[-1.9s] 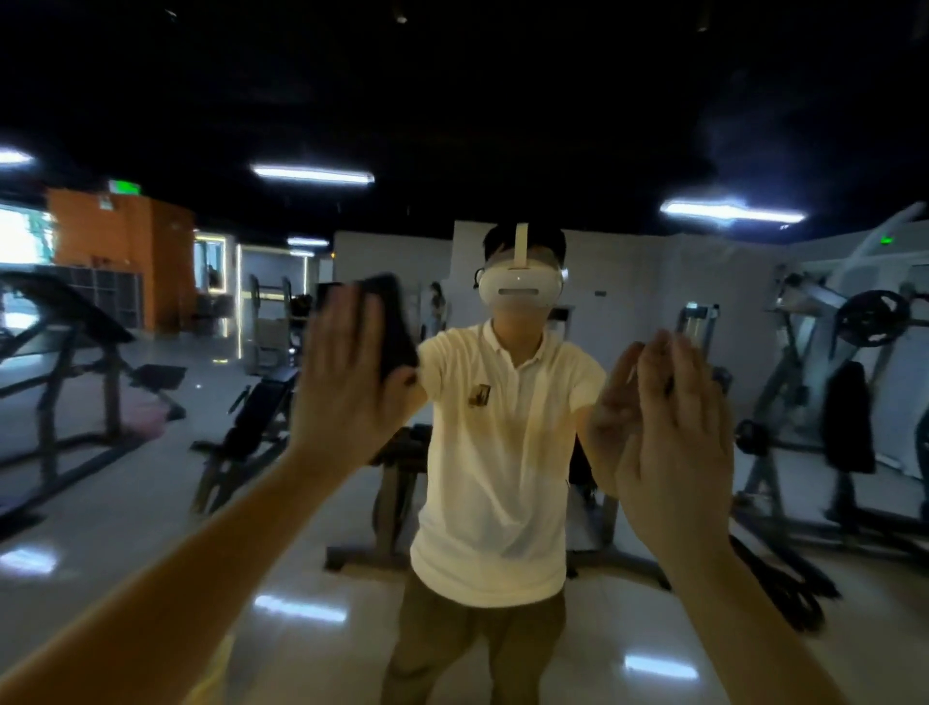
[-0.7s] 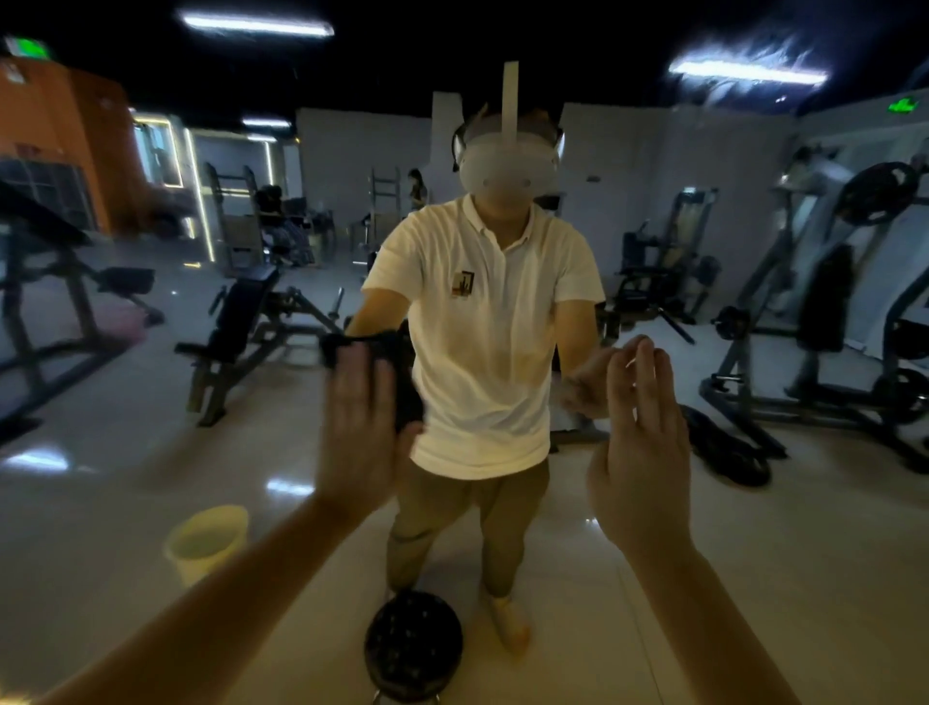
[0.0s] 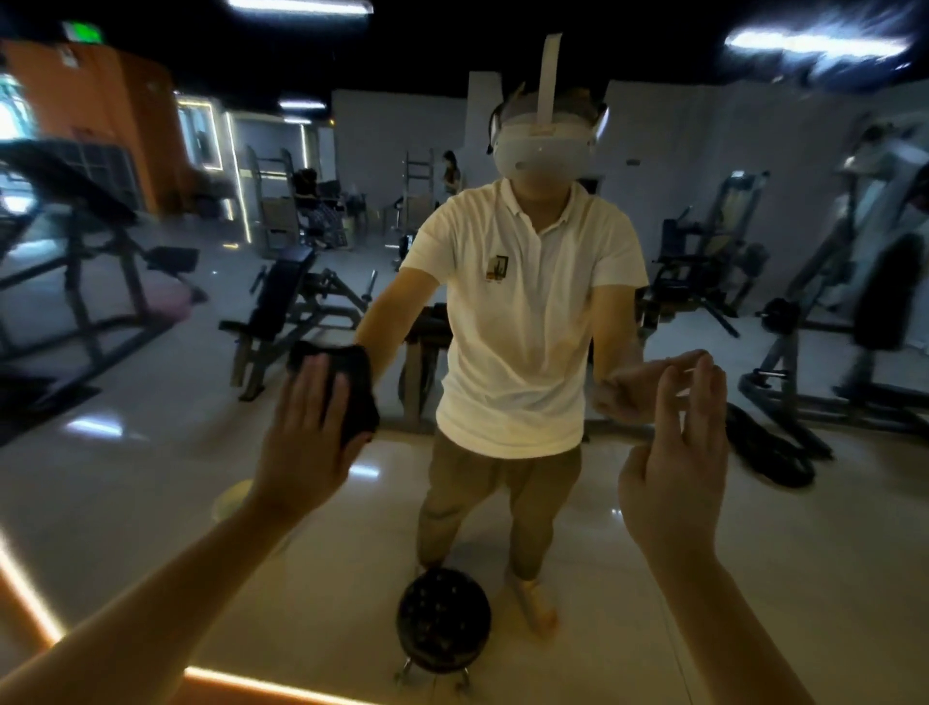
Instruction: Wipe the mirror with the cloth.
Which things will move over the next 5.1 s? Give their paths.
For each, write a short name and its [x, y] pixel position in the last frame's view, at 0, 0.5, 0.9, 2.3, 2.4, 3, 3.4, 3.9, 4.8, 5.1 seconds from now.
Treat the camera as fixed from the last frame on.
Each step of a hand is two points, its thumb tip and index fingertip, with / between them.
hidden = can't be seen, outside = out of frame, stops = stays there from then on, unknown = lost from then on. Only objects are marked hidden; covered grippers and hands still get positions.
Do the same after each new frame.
black cloth: [335, 390] [565, 464] [785, 497] [612, 328] [720, 340] [786, 304] [873, 219] [823, 160] outside outside
left hand: [367, 422]/[335, 364] [573, 511]/[584, 458] [751, 534]/[811, 498] [651, 370]/[633, 294] [745, 386]/[755, 303] [809, 351]/[805, 262] [910, 264]/[892, 171] [848, 217]/[856, 104] outside outside
right hand: [661, 443]/[681, 373] [838, 496]/[847, 417] [925, 505]/outside outside outside outside outside outside outside outside

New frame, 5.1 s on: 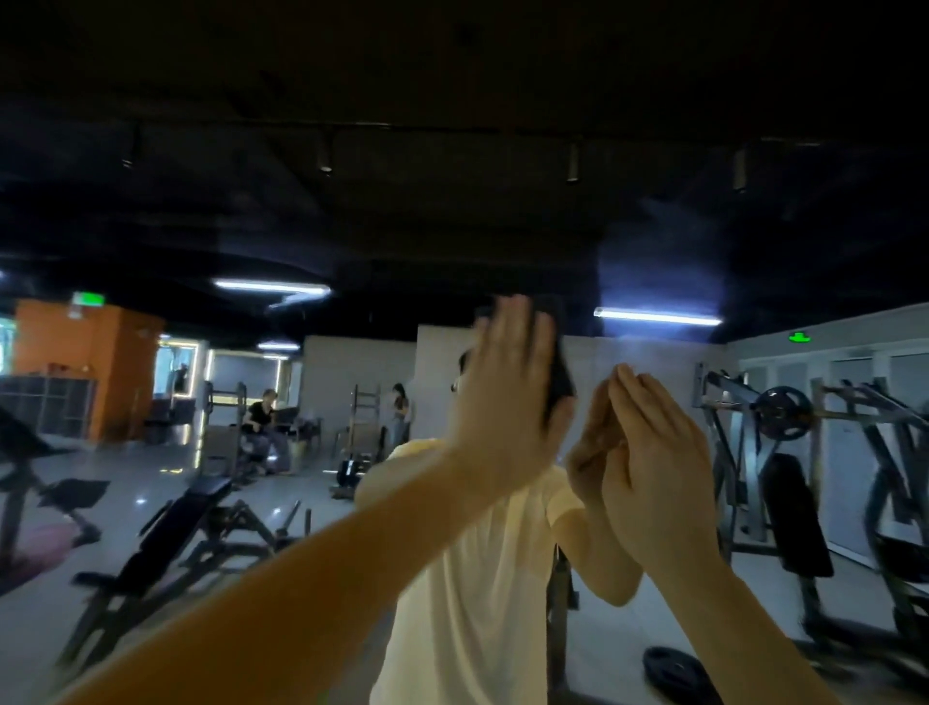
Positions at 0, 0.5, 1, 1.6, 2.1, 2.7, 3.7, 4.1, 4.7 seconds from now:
black cloth: [525, 358] [350, 314] [480, 348] [205, 311] [315, 329] [379, 310] [569, 370] [800, 363] [606, 387]
left hand: [569, 398]/[544, 317] [385, 341]/[345, 281] [502, 387]/[493, 320] [233, 326]/[179, 293] [352, 365]/[325, 295] [416, 332]/[369, 275] [609, 397]/[555, 335] [837, 405]/[828, 326] [650, 417]/[616, 344]
right hand: [618, 434]/[615, 383] [594, 410]/[603, 374] [601, 420]/[610, 380] [468, 411]/[482, 359] [493, 421]/[502, 364] [518, 429]/[520, 366] [806, 485]/[816, 429] [842, 470]/[824, 414] [857, 521]/[868, 459]

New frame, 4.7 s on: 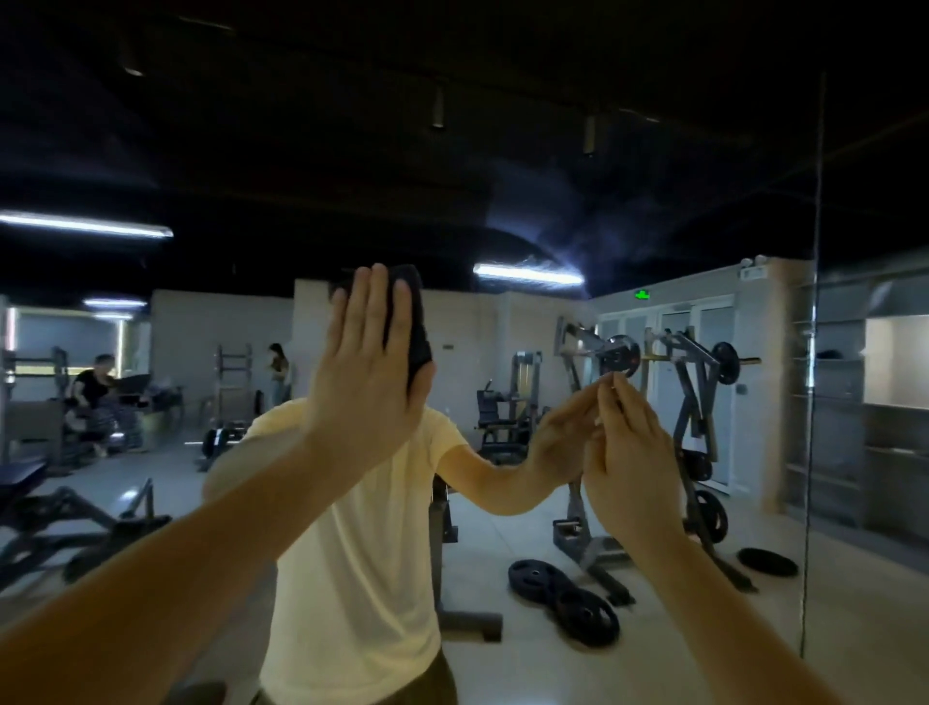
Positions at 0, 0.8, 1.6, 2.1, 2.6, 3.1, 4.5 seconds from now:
black cloth: [385, 324] [350, 408] [337, 352] [511, 460] [550, 442] [360, 513] [621, 574]
left hand: [427, 352]/[394, 281] [391, 433]/[350, 362] [373, 379]/[335, 310] [526, 497]/[524, 428] [589, 471]/[558, 408] [397, 540]/[350, 474] [624, 616]/[630, 552]
right hand: [594, 431]/[608, 381] [588, 453]/[605, 398] [557, 450]/[567, 397] [556, 461]/[566, 400] [647, 499]/[645, 437] [604, 543]/[618, 475] [671, 609]/[668, 542]

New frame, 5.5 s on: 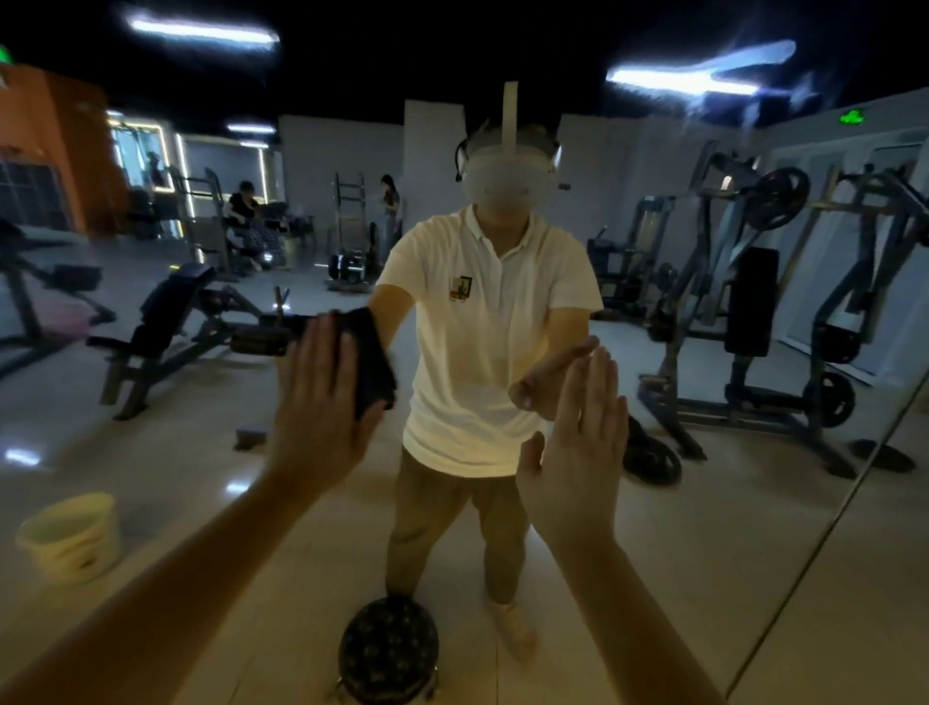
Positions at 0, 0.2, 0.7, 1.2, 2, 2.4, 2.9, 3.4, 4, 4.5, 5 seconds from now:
black cloth: [344, 362] [298, 397] [627, 488] [561, 451] [536, 358] [748, 378] [605, 300] [801, 322] [823, 227] [635, 19] [634, 51]
left hand: [381, 394]/[339, 327] [332, 418]/[280, 369] [624, 527]/[646, 479] [579, 486]/[565, 425] [560, 394]/[548, 321] [774, 418]/[779, 351] [638, 326]/[581, 268] [800, 370]/[838, 290] [853, 264]/[854, 175] [684, 53]/outside [669, 97]/outside
right hand: [537, 436]/[589, 361] [557, 456]/[602, 388] [725, 515]/[746, 441] [772, 504]/[806, 431] [804, 431]/[836, 361] [841, 427]/[838, 356] [880, 365]/[896, 280] [911, 318]/[894, 267] [909, 258]/[889, 211] [877, 188]/[912, 110] [913, 184]/[908, 122]

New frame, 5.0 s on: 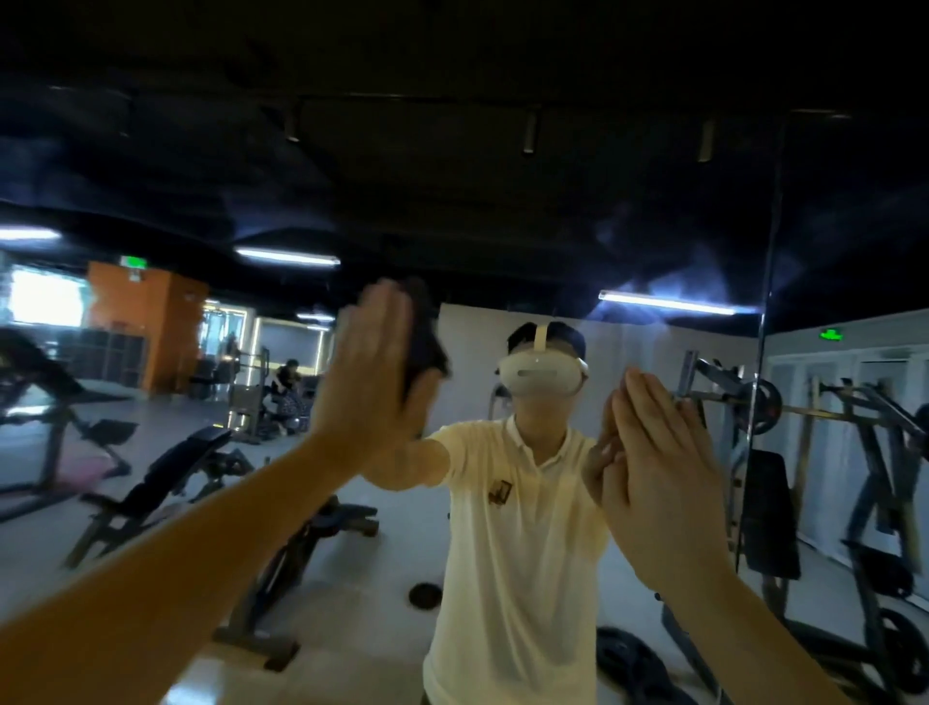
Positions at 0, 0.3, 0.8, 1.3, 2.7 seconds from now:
black cloth: [401, 336] [490, 357] [462, 344] [231, 326] [612, 311]
left hand: [431, 365]/[395, 299] [534, 395]/[503, 320] [498, 372]/[457, 302] [260, 328]/[199, 303] [644, 335]/[600, 272]
right hand: [619, 446]/[622, 393] [616, 439]/[623, 391] [556, 412]/[569, 363] [460, 409]/[490, 349] [803, 452]/[832, 391]

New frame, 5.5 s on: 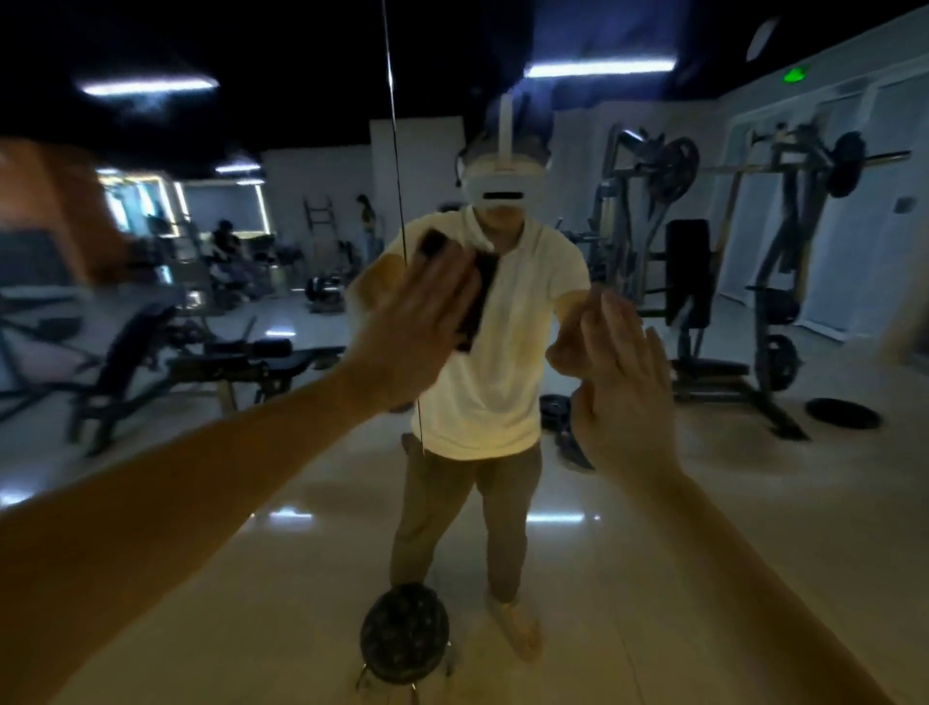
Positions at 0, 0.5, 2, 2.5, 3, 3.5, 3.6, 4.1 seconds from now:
black cloth: [453, 288] [510, 483] [533, 189] [731, 119] [635, 54] [675, 76] [603, 62] [692, 43]
left hand: [455, 307]/[464, 251] [477, 518]/[534, 496] [558, 231]/[548, 146] [767, 166]/[767, 73] [675, 103]/outside [702, 128]/[695, 18] [638, 109]/[609, 7] [717, 88]/outside
right hand: [594, 376]/[600, 305] [601, 394]/[598, 318] [666, 220]/[691, 150] [796, 172]/[792, 118] [830, 161]/[850, 97] [875, 162]/[878, 114] [851, 168]/[852, 124] [851, 181]/[863, 121]

